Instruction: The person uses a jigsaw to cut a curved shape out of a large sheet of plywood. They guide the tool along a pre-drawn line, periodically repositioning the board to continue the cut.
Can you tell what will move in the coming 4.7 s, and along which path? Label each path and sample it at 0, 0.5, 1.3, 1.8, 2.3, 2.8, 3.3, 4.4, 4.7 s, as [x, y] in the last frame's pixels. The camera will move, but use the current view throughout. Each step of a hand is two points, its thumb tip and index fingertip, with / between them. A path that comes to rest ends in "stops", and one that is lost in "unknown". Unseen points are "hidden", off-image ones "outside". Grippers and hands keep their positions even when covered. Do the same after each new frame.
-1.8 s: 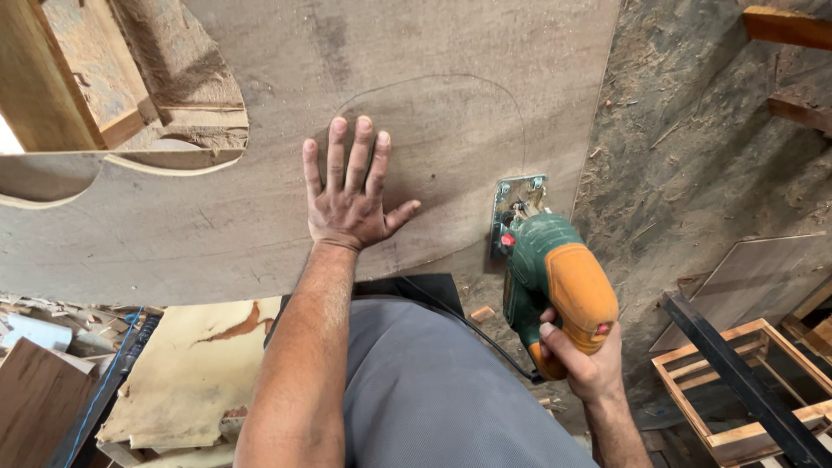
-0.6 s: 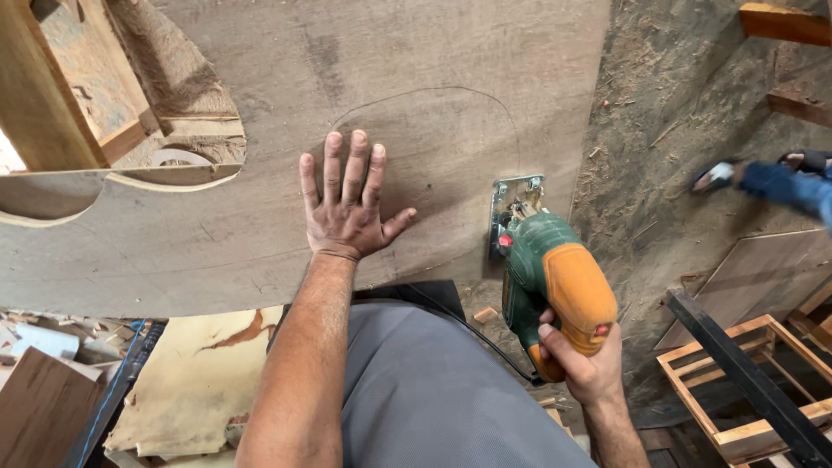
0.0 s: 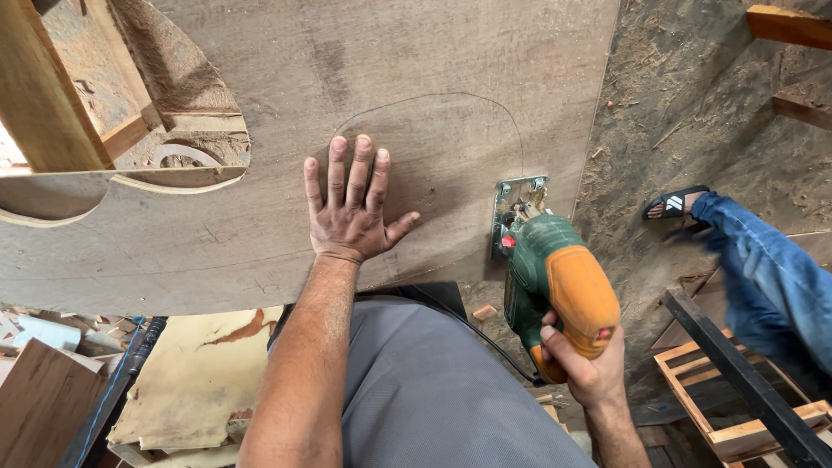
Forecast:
green and orange jigsaw: [554, 277] [556, 271] [558, 266] [562, 260] [565, 254] stops
large plywood sheet with heart-shaped cutout: [324, 151] [324, 149] [325, 145] [326, 144] [328, 142] [326, 143] [324, 138] [319, 129] [320, 128]
right hand: [549, 333]/[550, 322] [552, 328]/[552, 317] [552, 322]/[554, 310] [556, 318]/[557, 305] [560, 312]/[560, 300] [562, 307]/[562, 296] [560, 308]/[560, 296] [564, 309]/[564, 296] [564, 313]/[567, 296]

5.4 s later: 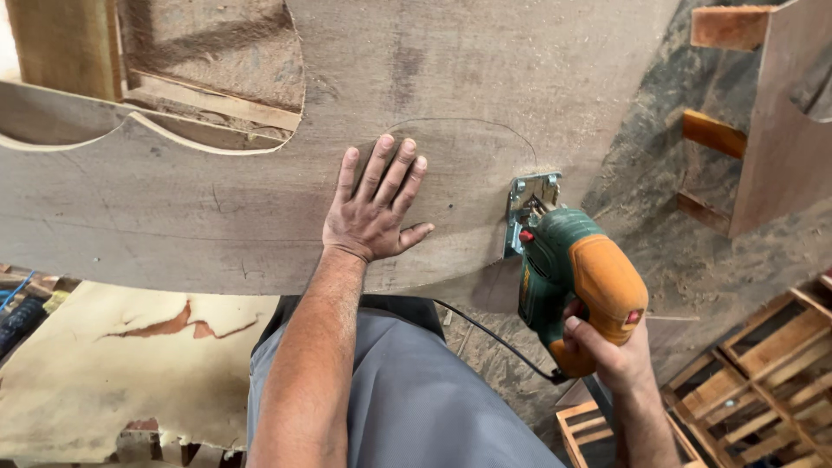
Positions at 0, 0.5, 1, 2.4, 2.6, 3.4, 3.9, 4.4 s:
green and orange jigsaw: [572, 269] [568, 270] [557, 273] [554, 267] stops
large plywood sheet with heart-shaped cutout: [364, 127] [353, 120] [344, 114] [342, 119] stops
left hand: [437, 227]/[424, 159] [422, 220]/[412, 150] [417, 220]/[407, 151] [418, 221]/[407, 155] [416, 222]/[406, 156] [416, 218]/[404, 154] stops
right hand: [574, 324]/[574, 309] [563, 326]/[566, 310] [554, 329]/[554, 316] [548, 323]/[551, 312] [546, 328]/[548, 308] [542, 328]/[546, 318] [544, 319]/[545, 310] [542, 324]/[543, 306]

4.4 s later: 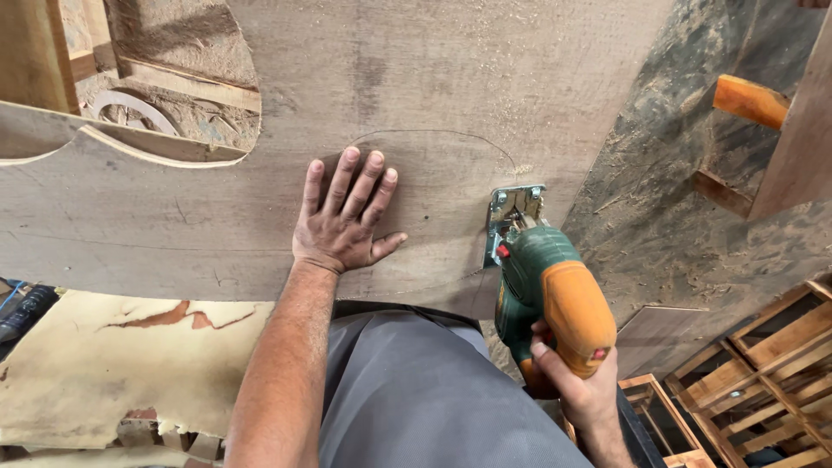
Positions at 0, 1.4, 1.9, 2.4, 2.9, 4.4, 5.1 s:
green and orange jigsaw: [546, 290] [554, 273] [556, 272] [560, 269] [564, 262] [566, 253] [569, 243]
large plywood sheet with heart-shaped cutout: [325, 139] [327, 135] [327, 134] [331, 129] [333, 124] stops
right hand: [539, 349]/[541, 329] [550, 337]/[553, 326] [552, 335]/[554, 323] [556, 332]/[558, 321] [562, 329]/[565, 311] [566, 324]/[567, 306] [575, 317]/[575, 300]

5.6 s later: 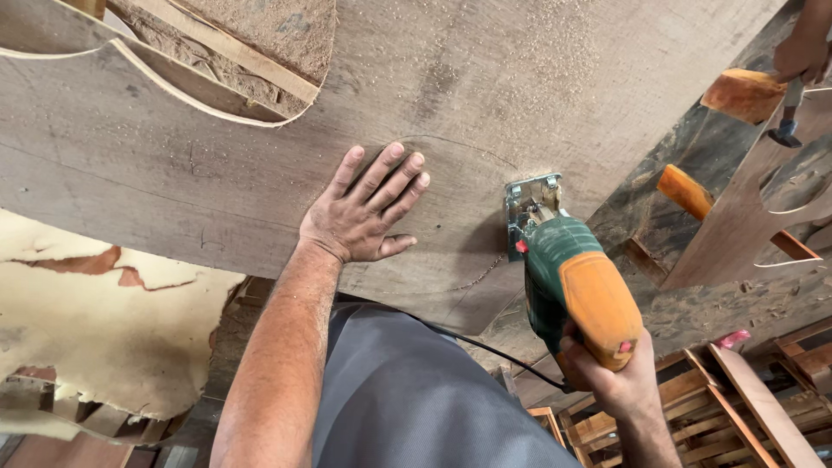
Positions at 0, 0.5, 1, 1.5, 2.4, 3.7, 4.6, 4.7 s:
green and orange jigsaw: [572, 279] [573, 277] [571, 279] [574, 274] [573, 268] [635, 350] [514, 401] [517, 396]
large plywood sheet with heart-shaped cutout: [374, 118] [374, 118] [370, 121] [374, 121] hidden [299, 83] [294, 62] [298, 60]
right hand: [570, 347]/[571, 329] [572, 346]/[575, 331] [571, 349]/[571, 330] [584, 344]/[583, 334] [588, 343]/[588, 335] [642, 425]/[642, 407] [514, 413]/[516, 396] [517, 407]/[519, 391]

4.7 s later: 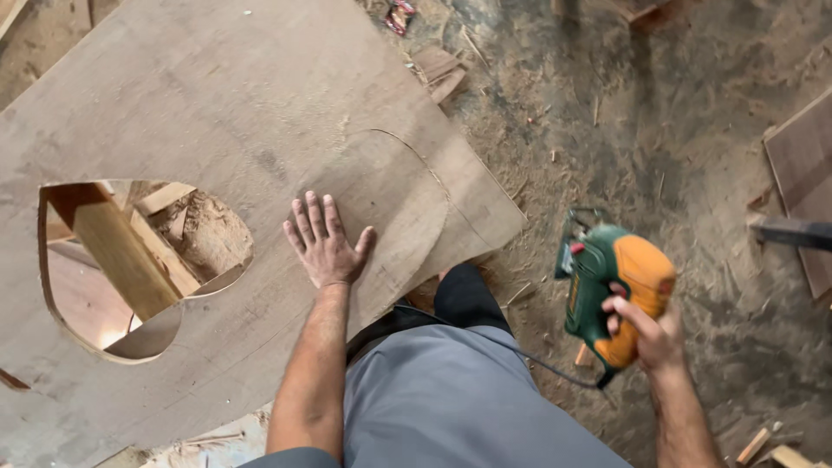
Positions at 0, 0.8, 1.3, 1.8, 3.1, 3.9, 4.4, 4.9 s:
green and orange jigsaw: [615, 290] [572, 259] [549, 290] [528, 284] [519, 282] [509, 274] [474, 288] [444, 315]
large plywood sheet with heart-shaped cutout: [234, 214] [227, 241] [206, 259] [162, 253] [278, 129] [268, 127] [140, 153] [131, 148]
left hand: [373, 229]/[326, 195] [256, 422]/[259, 425] outside/[196, 458] [151, 376]/[93, 389] [355, 113]/[335, 97] [338, 129]/[312, 91] [371, 198]/[330, 149] [364, 201]/[327, 147]
right hand: [619, 299]/[616, 285] [570, 278]/[579, 265] [552, 306]/[556, 295] [531, 290]/[530, 278] [519, 310]/[520, 309] [507, 292]/[509, 292] [477, 314]/[478, 309] [443, 343]/[443, 339]

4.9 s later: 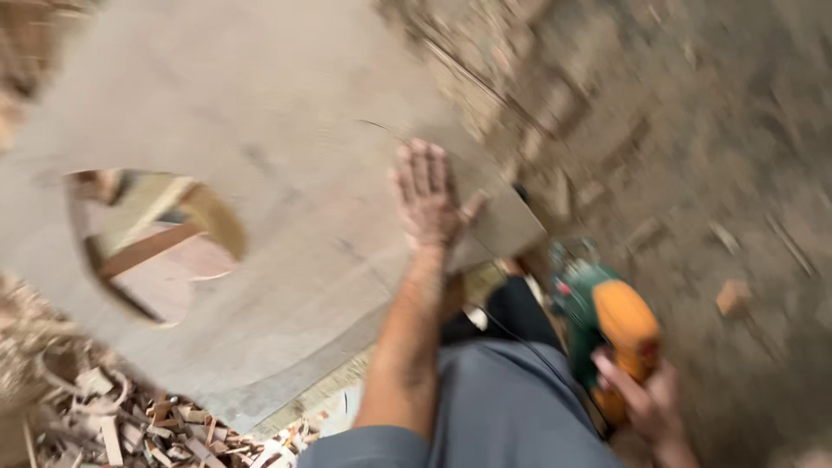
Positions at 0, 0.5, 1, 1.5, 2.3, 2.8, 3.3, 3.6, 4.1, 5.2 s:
green and orange jigsaw: [607, 328] [589, 331] [547, 323] [518, 320] [520, 325] [526, 327] [531, 326] [537, 326] [540, 326] [542, 335]
large plywood sheet with heart-shaped cutout: [260, 202] [275, 179] [272, 172] [288, 161] [317, 150] [312, 159] [309, 163] [308, 165] [303, 169] [298, 183]
right hand: [609, 366]/[608, 358] [584, 367]/[582, 349] [539, 362]/[543, 333] [505, 357]/[511, 332] [499, 369]/[507, 351] [503, 377]/[512, 353] [512, 379]/[520, 354] [517, 381]/[524, 354] [523, 383]/[528, 354] [527, 400]/[533, 370]

